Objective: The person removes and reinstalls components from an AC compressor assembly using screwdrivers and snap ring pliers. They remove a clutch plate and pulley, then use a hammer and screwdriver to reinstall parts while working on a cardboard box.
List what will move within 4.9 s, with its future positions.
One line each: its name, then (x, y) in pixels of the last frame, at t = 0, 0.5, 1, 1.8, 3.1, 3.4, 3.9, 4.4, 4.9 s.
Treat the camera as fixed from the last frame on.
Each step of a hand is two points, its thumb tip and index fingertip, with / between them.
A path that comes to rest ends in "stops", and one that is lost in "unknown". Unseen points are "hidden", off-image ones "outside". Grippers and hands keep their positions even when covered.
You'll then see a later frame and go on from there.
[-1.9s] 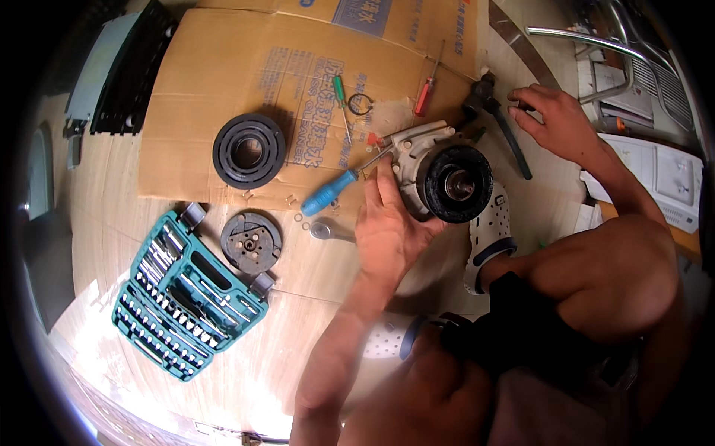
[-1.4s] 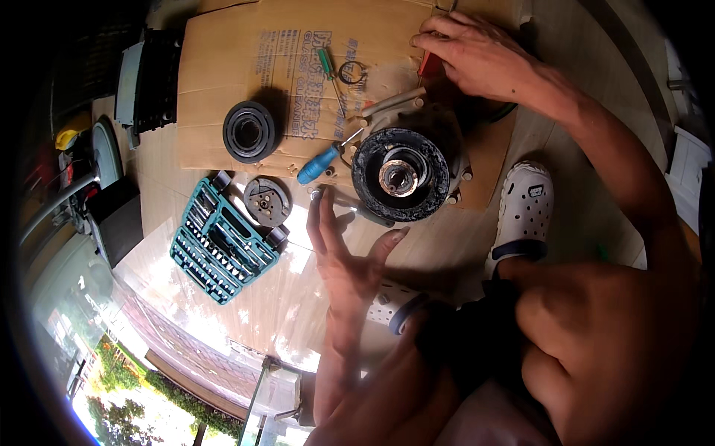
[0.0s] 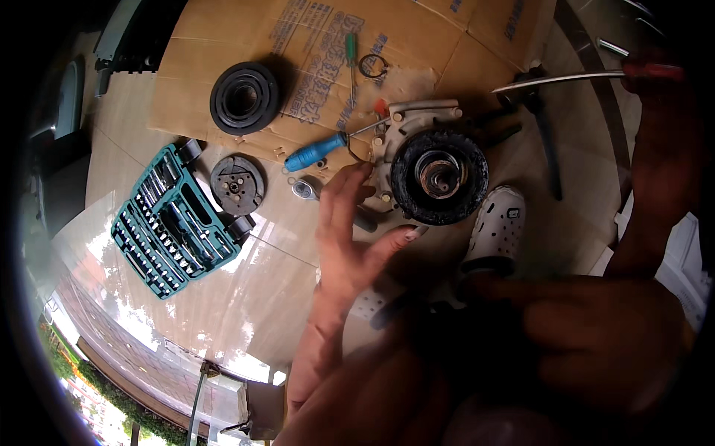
red-handled screwdriver: (609, 75) (571, 121) (609, 163) (555, 210) (486, 55) stops
green-handled screwdriver: (352, 66) (352, 66) (352, 66) (352, 66) (352, 66) (352, 66) (360, 57) (467, 22) (532, 168)
left hand: (419, 232)/(365, 166) (427, 244)/(380, 184) (420, 234)/(381, 187) (400, 212)/(372, 182) (359, 175)/(345, 165) (376, 198)/(365, 177) (391, 215)/(371, 167) (409, 222)/(371, 152) (453, 225)/(391, 136)

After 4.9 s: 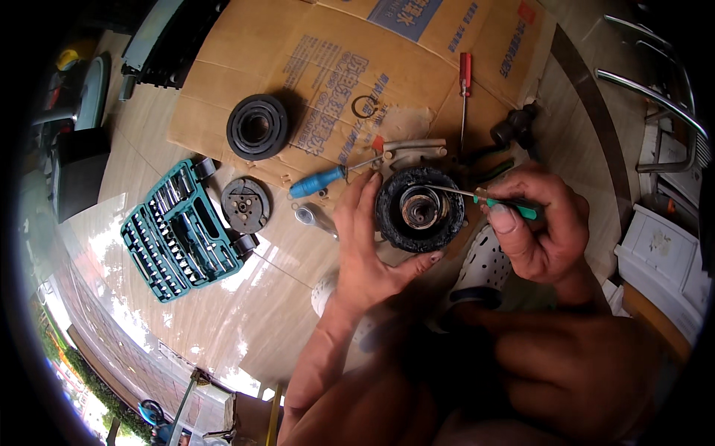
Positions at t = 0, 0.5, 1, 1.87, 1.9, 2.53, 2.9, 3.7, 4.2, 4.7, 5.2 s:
green-handled screwdriver: (484, 200) (467, 203) (464, 202) (455, 231) (455, 232) (462, 210) (466, 201) (462, 216) (462, 227) (462, 208) (467, 197)
left hand: (433, 255)/(375, 175) (433, 247)/(375, 175) (437, 250)/(378, 176) (434, 235)/(391, 179) (433, 235)/(391, 179) (437, 233)/(393, 178) (433, 230)/(393, 177) (424, 229)/(406, 193) (425, 231)/(402, 189) (430, 233)/(393, 181) (431, 232)/(392, 179)
right hand: (485, 214)/(497, 186) (463, 213)/(475, 193) (463, 209)/(467, 193) (447, 237)/(457, 237) (447, 237)/(457, 238) (462, 235)/(464, 226) (468, 201)/(470, 217) (451, 231)/(463, 230) (444, 255)/(454, 237) (451, 239)/(454, 214) (470, 230)/(466, 191)

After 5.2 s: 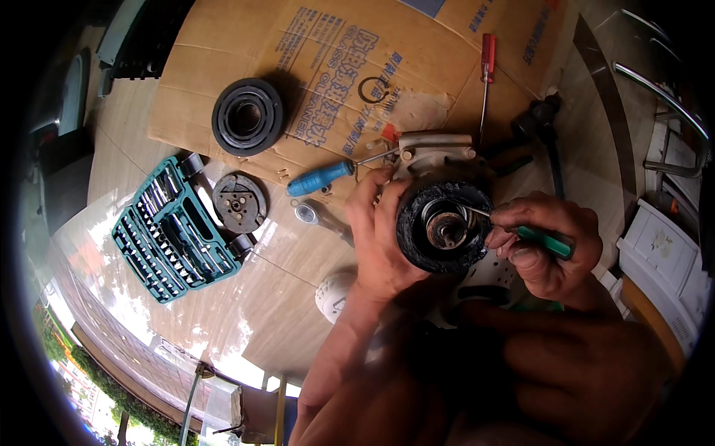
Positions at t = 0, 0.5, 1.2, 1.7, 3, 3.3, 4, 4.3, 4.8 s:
green-handled screwdriver: (506, 224) (504, 230) (492, 203) (492, 201) (490, 194) (492, 196) (479, 182) (512, 183) (556, 207)
left hand: (445, 233)/(408, 178) (442, 224)/(407, 175) (446, 226)/(408, 176) (449, 226)/(407, 173) (449, 233)/(409, 172) (449, 233)/(407, 172) (448, 230)/(412, 170) (452, 231)/(404, 168) (452, 231)/(401, 163)
right hand: (507, 264)/(499, 209) (493, 230)/(492, 213) (488, 200)/(491, 190) (482, 175)/(507, 203) (480, 172)/(489, 186) (482, 168)/(496, 185) (462, 159)/(468, 162) (514, 158)/(507, 160) (571, 209)/(554, 173)

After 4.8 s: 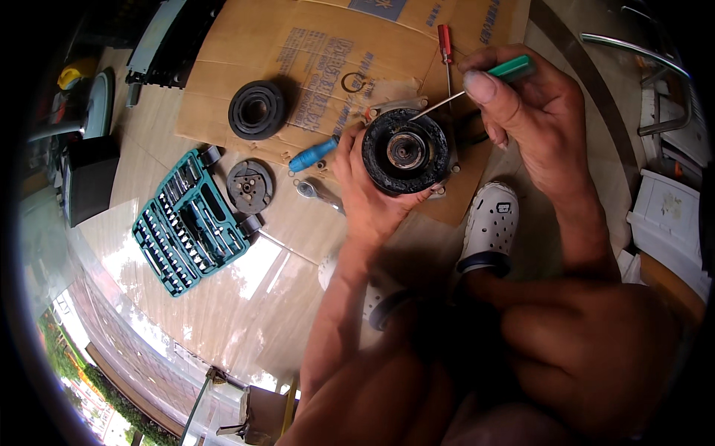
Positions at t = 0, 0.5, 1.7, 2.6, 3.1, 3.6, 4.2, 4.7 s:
green-handled screwdriver: (469, 90) (487, 112) (478, 138) (457, 155) (453, 180) (453, 190) (434, 129) (449, 128)
left hand: (435, 188)/(376, 129) (417, 209)/(351, 155) (376, 211)/(368, 195) (391, 220)/(382, 203) (394, 220)/(386, 206) (396, 220)/(388, 203) (389, 210)/(378, 192) (383, 213)/(374, 197)
right hand: (471, 78)/(463, 72) (497, 95)/(473, 94) (500, 166)/(495, 104) (462, 187)/(462, 136) (440, 204)/(438, 164) (450, 205)/(440, 174) (422, 128)/(428, 116) (449, 118)/(453, 111)

